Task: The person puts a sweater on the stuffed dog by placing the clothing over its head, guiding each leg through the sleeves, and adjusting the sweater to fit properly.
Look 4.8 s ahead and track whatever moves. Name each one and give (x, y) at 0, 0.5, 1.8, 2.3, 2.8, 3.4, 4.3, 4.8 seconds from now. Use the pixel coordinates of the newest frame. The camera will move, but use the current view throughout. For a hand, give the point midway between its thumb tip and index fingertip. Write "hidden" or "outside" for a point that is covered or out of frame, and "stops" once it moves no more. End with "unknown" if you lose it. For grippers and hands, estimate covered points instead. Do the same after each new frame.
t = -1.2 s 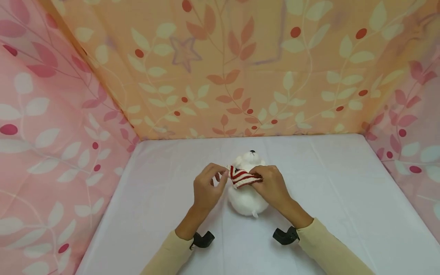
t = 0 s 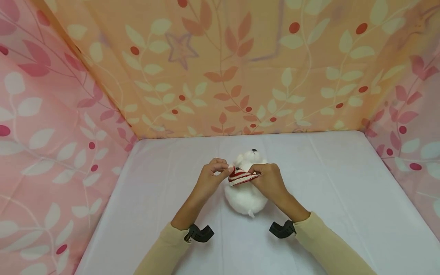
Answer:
red and white striped sweater: (243, 176) (240, 176) (242, 179) (241, 179) (239, 181) (236, 183) stops
left hand: (233, 171) (229, 171) (226, 175) (225, 171) (227, 179) (230, 182) (227, 181) (223, 178)
right hand: (246, 178) (239, 174) (252, 186) (248, 178) (238, 184) (235, 183) (235, 182) (243, 186)

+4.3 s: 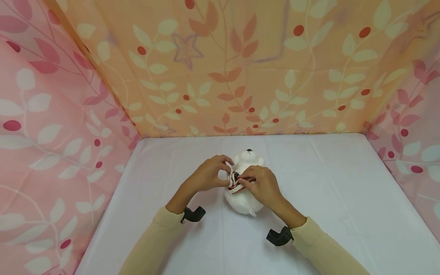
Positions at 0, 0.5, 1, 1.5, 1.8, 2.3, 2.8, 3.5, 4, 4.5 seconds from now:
left hand: (230, 180) (226, 177) (225, 175) (230, 176) (228, 175) (225, 173) (224, 172) (230, 174) (227, 178) (237, 182)
right hand: (238, 181) (245, 185) (249, 187) (236, 181) (237, 186) (240, 189) (246, 190) (239, 188) (246, 186) (248, 180)

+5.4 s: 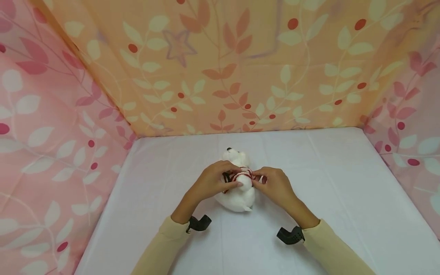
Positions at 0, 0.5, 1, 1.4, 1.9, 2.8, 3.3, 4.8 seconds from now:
red and white striped sweater: (241, 175) (244, 173) (242, 173) (244, 176) (242, 178) (250, 177) (249, 176) (242, 178)
left hand: (240, 180) (247, 173) (243, 172) (239, 173) (241, 177) (244, 183) (245, 178) (235, 178)

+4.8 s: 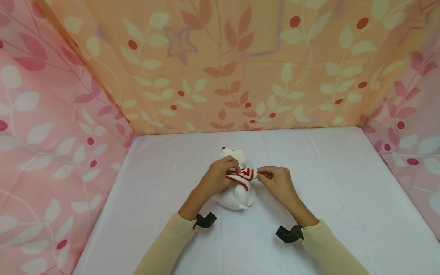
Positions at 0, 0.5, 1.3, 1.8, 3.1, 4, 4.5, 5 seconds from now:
left hand: (235, 176) (240, 178) (243, 180) (232, 175) (243, 179) (233, 191) (245, 170) (246, 171)

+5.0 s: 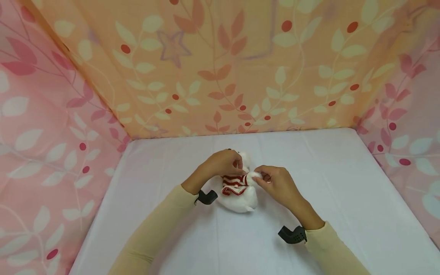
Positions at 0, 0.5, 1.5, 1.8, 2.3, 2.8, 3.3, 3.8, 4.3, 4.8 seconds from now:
left hand: (241, 174) (236, 168) (245, 165) (251, 180) (246, 174) (246, 171) (246, 171) (245, 171) (240, 167) (249, 178)
right hand: (253, 179) (257, 187) (256, 182) (254, 175) (249, 185) (250, 184) (249, 183) (250, 185) (258, 195) (255, 176)

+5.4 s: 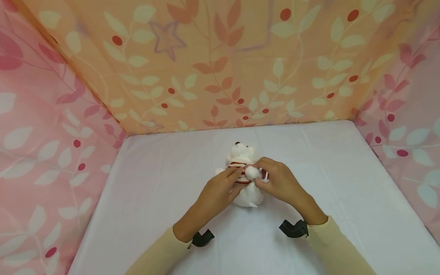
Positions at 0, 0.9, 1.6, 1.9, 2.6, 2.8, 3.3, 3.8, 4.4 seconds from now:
white stuffed dog: (243, 175) (240, 176) (239, 175) (239, 158) (239, 153) (239, 153) (239, 164) (237, 168) (240, 171)
red and white striped sweater: (239, 173) (235, 174) (236, 174) (237, 169) (239, 168) (239, 170) (238, 179) (236, 185) hidden
left hand: (244, 181) (227, 169) (231, 165) (230, 154) (228, 153) (227, 154) (227, 164) (223, 165) (227, 169)
right hand: (253, 177) (250, 175) (248, 169) (248, 156) (248, 151) (251, 153) (255, 162) (254, 163) (252, 166)

